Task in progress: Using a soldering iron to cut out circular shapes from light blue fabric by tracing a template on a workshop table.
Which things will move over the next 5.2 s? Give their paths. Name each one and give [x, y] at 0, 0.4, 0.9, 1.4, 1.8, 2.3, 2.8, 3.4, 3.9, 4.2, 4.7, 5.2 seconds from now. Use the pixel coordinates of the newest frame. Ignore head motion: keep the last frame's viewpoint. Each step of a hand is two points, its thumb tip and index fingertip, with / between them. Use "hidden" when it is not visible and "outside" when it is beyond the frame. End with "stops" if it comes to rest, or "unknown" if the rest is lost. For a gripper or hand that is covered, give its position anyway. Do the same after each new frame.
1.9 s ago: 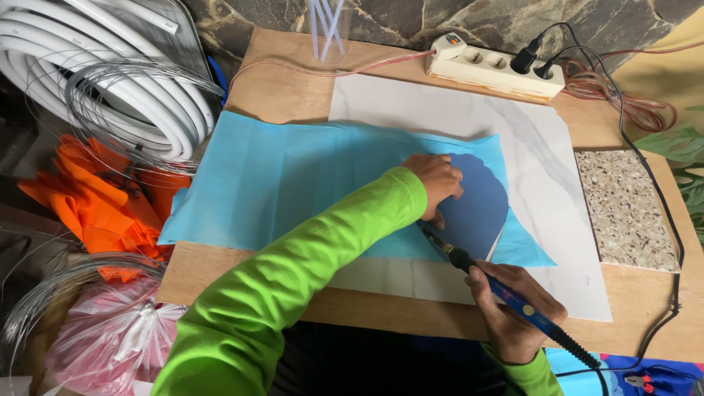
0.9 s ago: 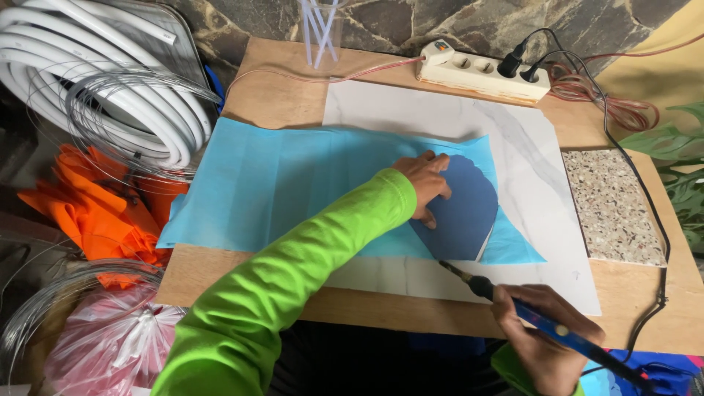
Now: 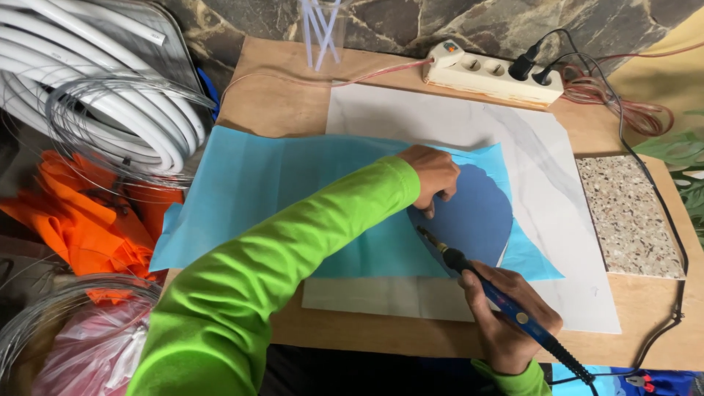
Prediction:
blue soldering iron: [497, 297] [479, 282] [477, 281] [482, 288] [490, 296] [503, 304] [516, 315] [527, 318] [483, 283] [482, 281] [483, 286] [493, 294]
right hand: [465, 272]/[472, 269] [449, 258]/[459, 257] [446, 258]/[455, 260] [454, 260]/[460, 265] [459, 269]/[468, 274] [472, 273]/[480, 280] [485, 284]/[488, 289] [501, 286]/[496, 292] [457, 257]/[462, 262] [455, 254]/[462, 260] [457, 257]/[463, 267] [466, 265]/[470, 275]

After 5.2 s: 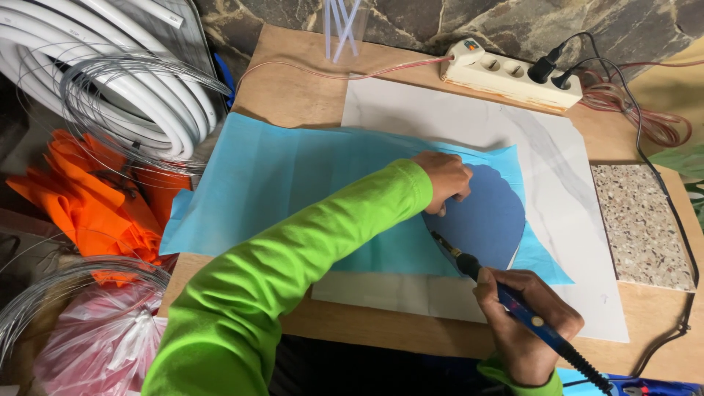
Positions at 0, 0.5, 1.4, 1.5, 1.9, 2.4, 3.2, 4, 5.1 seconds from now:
blue soldering iron: [512, 301] [525, 313] [644, 303] [642, 285] [497, 207] [496, 208] [489, 206] [553, 216] [491, 214]
light blue fabric sheet: [327, 185] [327, 185] [327, 185] [327, 185] [327, 185] [336, 190] [343, 194] stops
left hand: [438, 211]/[452, 201] [438, 210]/[451, 201] [436, 209]/[456, 199] [436, 209]/[457, 199] [439, 211]/[444, 200] [440, 253]/[423, 181] [466, 248]/[463, 219] [485, 250]/[475, 232] [474, 234]/[473, 231]
right hand: [484, 270]/[488, 280] [497, 278]/[500, 287] [603, 311]/[667, 281] [627, 269]/[627, 248] [467, 236]/[486, 212] [462, 239]/[484, 206] [471, 234]/[479, 204] [523, 210]/[526, 198] [462, 201]/[476, 200]

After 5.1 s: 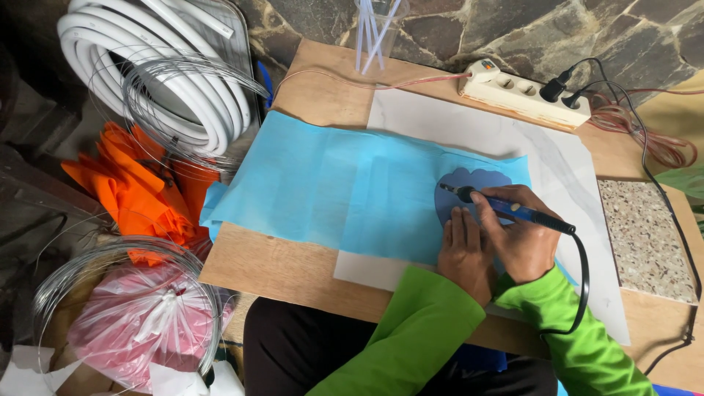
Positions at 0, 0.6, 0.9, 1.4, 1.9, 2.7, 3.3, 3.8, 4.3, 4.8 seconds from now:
blue soldering iron: [500, 206] [494, 217] [494, 222] [496, 228] [499, 235] [497, 210] [494, 217] [496, 227] stops
left hand: [484, 228]/[484, 223] [484, 236]/[481, 215] [486, 238]/[477, 215] [486, 238]/[476, 216] [485, 236]/[475, 218] [487, 229]/[479, 209] [490, 231]/[479, 207] [489, 232]/[475, 211] stops
right hand: [474, 194]/[487, 193] [470, 204]/[478, 205] [471, 209]/[478, 211] [472, 214]/[479, 217] [472, 220]/[480, 226] [474, 194]/[483, 197] [469, 202]/[479, 204] [471, 212]/[481, 216] stops

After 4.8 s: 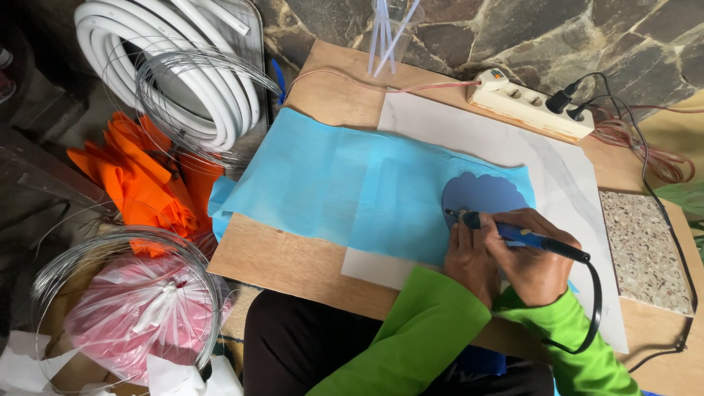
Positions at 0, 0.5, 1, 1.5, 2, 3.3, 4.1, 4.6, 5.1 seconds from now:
blue soldering iron: [509, 232] [504, 219] [504, 208] [505, 201] [530, 187] [509, 199] [510, 215] [638, 232] hidden
left hand: [494, 236]/[482, 216] [493, 230]/[481, 210] [498, 236]/[489, 213] [493, 234]/[485, 223] [487, 236]/[483, 233] [492, 239]/[484, 230] [498, 239]/[489, 216] [499, 248]/[487, 231] [493, 265]/[492, 234]
right hand: [487, 216]/[494, 219] [480, 202]/[489, 207] [481, 191]/[489, 197] [484, 181]/[492, 190] [506, 167]/[514, 178] [484, 180]/[495, 188] [487, 196]/[494, 205] [597, 209]/[604, 208] unknown

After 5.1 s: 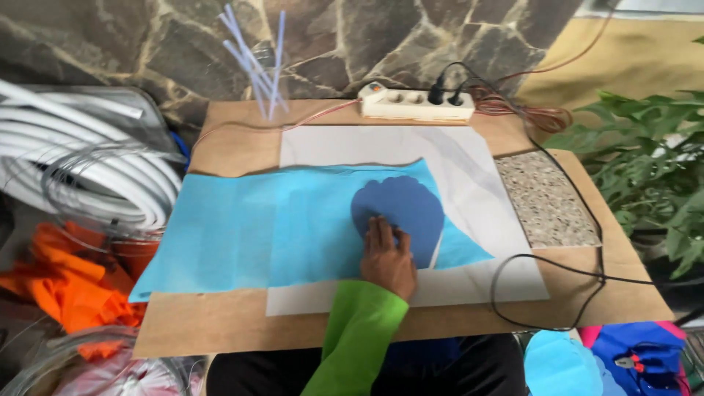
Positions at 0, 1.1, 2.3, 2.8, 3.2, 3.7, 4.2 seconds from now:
blue soldering iron: hidden [540, 203] [532, 191] stops
light blue fabric sheet: [299, 225] [299, 225] [293, 212] stops
left hand: [410, 256]/[398, 229] [414, 245]/[405, 223] [420, 243]/[409, 219] [417, 251]/[414, 209] [418, 248]/[414, 207] [417, 248]/[416, 206] [419, 248]/[419, 205]

